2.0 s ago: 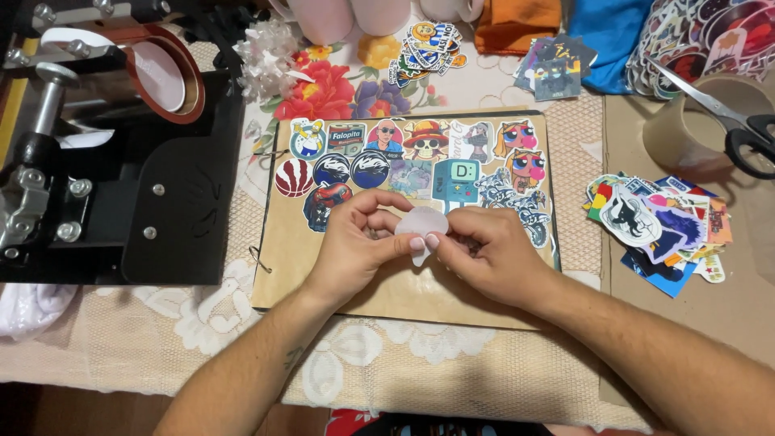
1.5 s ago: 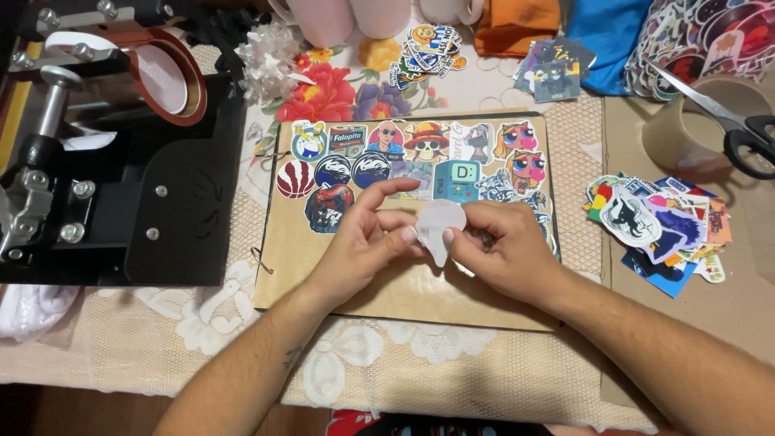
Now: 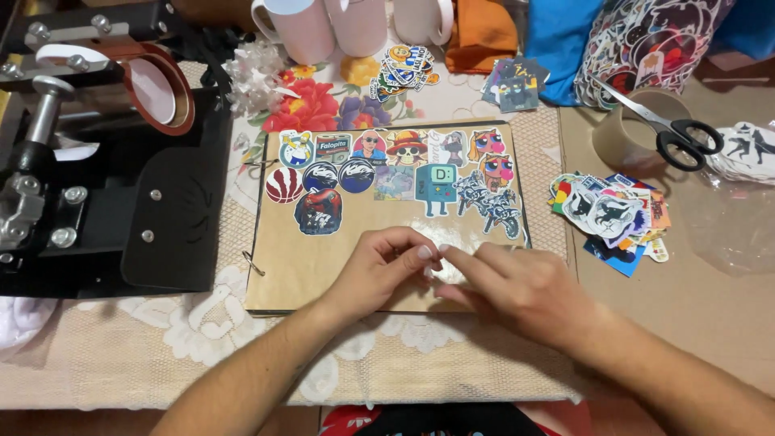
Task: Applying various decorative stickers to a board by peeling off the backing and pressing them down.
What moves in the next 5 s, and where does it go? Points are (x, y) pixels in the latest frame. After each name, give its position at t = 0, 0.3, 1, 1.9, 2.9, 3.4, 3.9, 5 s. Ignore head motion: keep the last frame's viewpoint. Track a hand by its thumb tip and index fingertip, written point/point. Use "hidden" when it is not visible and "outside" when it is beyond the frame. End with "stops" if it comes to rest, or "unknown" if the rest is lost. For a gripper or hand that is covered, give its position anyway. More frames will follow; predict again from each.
black and red character sticker: (318, 212) (318, 212) (325, 206) (299, 187) (363, 217) (367, 216) (368, 212) (386, 211)
left hand: (432, 248)/(439, 258) (413, 231)/(428, 221) (324, 232)/(316, 229) (276, 182)/(289, 176) (379, 223)/(364, 191) (377, 223)/(359, 166) (365, 213)/(342, 153) (365, 211)/(348, 159)
right hand: (441, 293)/(448, 252) (440, 237)/(443, 234) (379, 232)/(363, 229) (380, 228)/(355, 216) (382, 216)/(401, 236) (385, 211)/(400, 229) (392, 201)/(394, 220) (394, 206)/(416, 233)

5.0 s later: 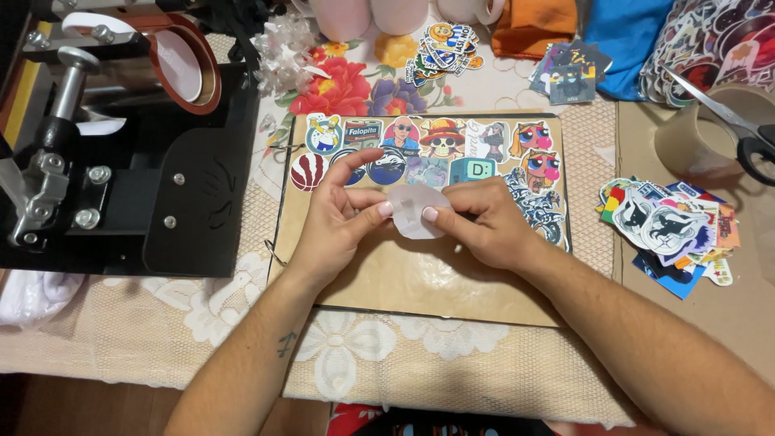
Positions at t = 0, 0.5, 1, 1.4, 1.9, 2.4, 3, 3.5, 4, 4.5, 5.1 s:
black and red character sticker: (418, 211) (410, 224) (421, 212) (424, 208) (530, 119) (673, 200) (676, 210) stops
left hand: (394, 208)/(380, 151) (413, 225)/(386, 155) (389, 214)/(381, 143) (404, 215)/(389, 162) (345, 171)/(355, 160) (413, 210)/(406, 193) (427, 230)/(433, 213) (380, 179)/(380, 183) (391, 187)/(392, 181) (388, 174)/(387, 166) (381, 157)/(381, 162)
right hand: (427, 207)/(449, 236) (419, 218)/(447, 244) (429, 206)/(453, 236) (428, 206)/(452, 235) (532, 145)/(533, 153) (683, 251)/(650, 214) (426, 216)/(418, 224) (459, 201)/(436, 202) (446, 222)/(417, 211) (432, 231)/(418, 223) (431, 236)/(419, 229)

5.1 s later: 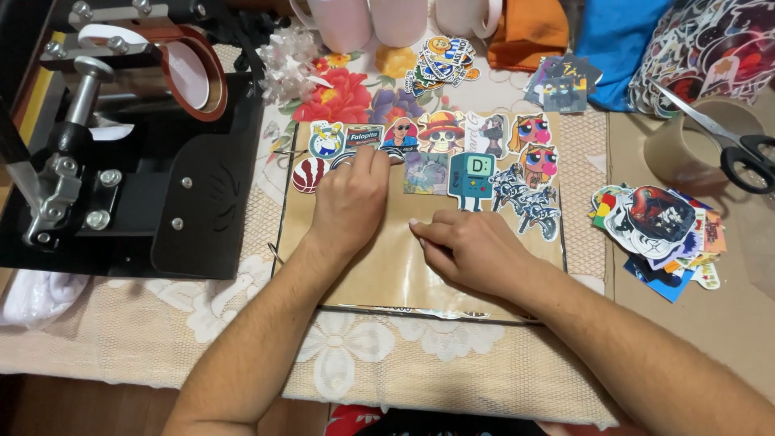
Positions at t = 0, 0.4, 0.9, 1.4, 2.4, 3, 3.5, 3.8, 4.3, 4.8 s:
round blue Mavericks logo sticker: hidden hidden hidden (378, 145) (424, 195) (424, 201) (419, 218) (424, 216) stops
left hand: (377, 163)/(378, 167) (376, 160)/(378, 166) (373, 156)/(376, 164) (366, 142)/(365, 146) (404, 191)/(410, 189) (446, 233)/(437, 216) (427, 221)/(416, 177) (420, 214)/(413, 158) (425, 224)/(405, 157) (426, 231)/(412, 157)
right hand: (425, 239)/(414, 232) (427, 240)/(414, 233) (427, 240)/(416, 236) (433, 239)/(415, 234) (463, 179)/(446, 199) (440, 207)/(443, 216) (434, 219)/(439, 228) (440, 215)/(443, 223) stops

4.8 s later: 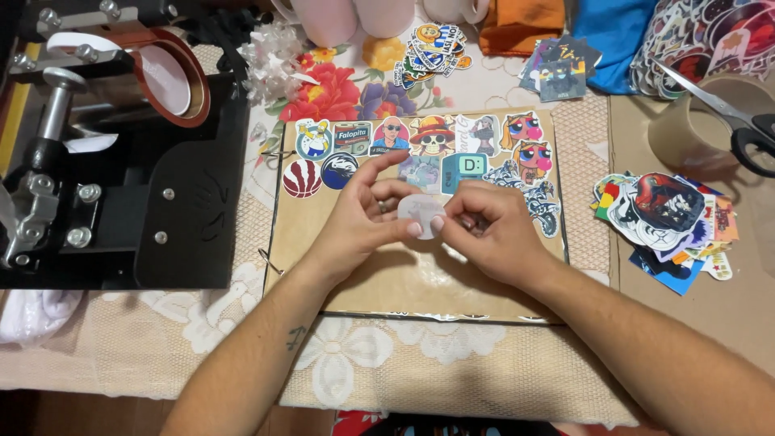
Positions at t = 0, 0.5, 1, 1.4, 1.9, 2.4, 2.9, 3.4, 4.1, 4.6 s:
round blue Mavericks logo sticker: (421, 216) (417, 219) (419, 221) (414, 220) (416, 217) (426, 222) (431, 245) (624, 188) (643, 211) (643, 211)
left hand: (422, 231)/(405, 153) (418, 225)/(404, 157) (413, 224)/(410, 152) (418, 225)/(399, 150) (412, 219)/(394, 139) (376, 187)/(368, 129) (393, 194)/(383, 139) (378, 181)/(393, 162) (380, 209)/(449, 185) (326, 172)/(336, 167)
right hand: (433, 217)/(443, 227) (434, 221)/(439, 230) (434, 221)/(443, 232) (431, 223)/(436, 233) (434, 222)/(435, 229) (468, 215)/(452, 207) (478, 240)/(455, 240) (645, 194)/(658, 187) (474, 228)/(455, 208) (443, 165)/(417, 157)

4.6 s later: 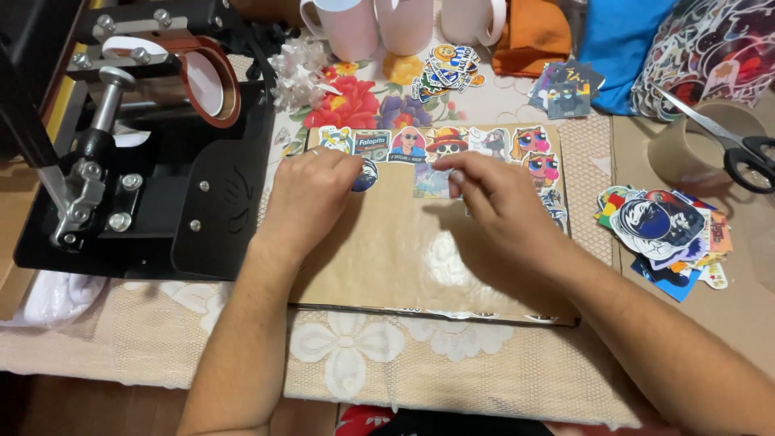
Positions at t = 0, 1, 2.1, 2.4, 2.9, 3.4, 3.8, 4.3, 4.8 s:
round blue Mavericks logo sticker: (363, 174) (363, 174) (364, 159) (334, 140) (408, 175) (420, 205) stops
left hand: (347, 173)/(357, 169) (357, 183)/(349, 184) (350, 167)/(346, 172) (324, 144)/(321, 145) (393, 185)/(395, 180) (425, 219)/(414, 193) (422, 210)/(411, 165) (431, 222)/(423, 211) (422, 206)/(424, 205)
right hand: (461, 169)/(437, 160) (420, 243)/(400, 222) (415, 248)/(402, 229) (416, 248)/(403, 231) (426, 213)/(424, 203) (433, 207)/(437, 220) (437, 203)/(440, 217) (433, 208)/(442, 222) (440, 203)/(445, 218)

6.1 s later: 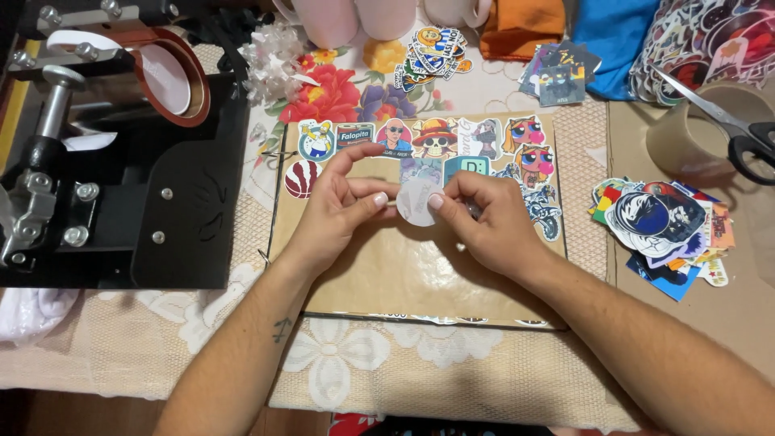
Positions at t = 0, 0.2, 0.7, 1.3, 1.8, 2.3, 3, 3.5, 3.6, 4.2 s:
round blue Mavericks logo sticker: (419, 201) (414, 207) (417, 200) (569, 144) (651, 226) (660, 226) stops
round red Raptors basketball sticker: (302, 178) (302, 178) (302, 178) (302, 178) (302, 178) (302, 178) (302, 178) (302, 178) (302, 178) (314, 152)
left hand: (387, 199)/(382, 147) (412, 219)/(391, 151) (397, 204)/(386, 149) (375, 179)/(371, 149) (398, 204)/(392, 174) (377, 192)/(383, 156) (309, 205)/(297, 193) (310, 189)/(301, 181) (307, 185)/(301, 182) (298, 147)/(306, 147)
right hand: (436, 193)/(440, 210) (427, 203)/(435, 217) (431, 195)/(433, 208) (589, 149)/(600, 158) (636, 234)/(646, 222) (410, 198)/(400, 172) (406, 222)/(395, 212) (404, 232)/(385, 217) (405, 233)/(387, 218) (406, 220)/(385, 196)

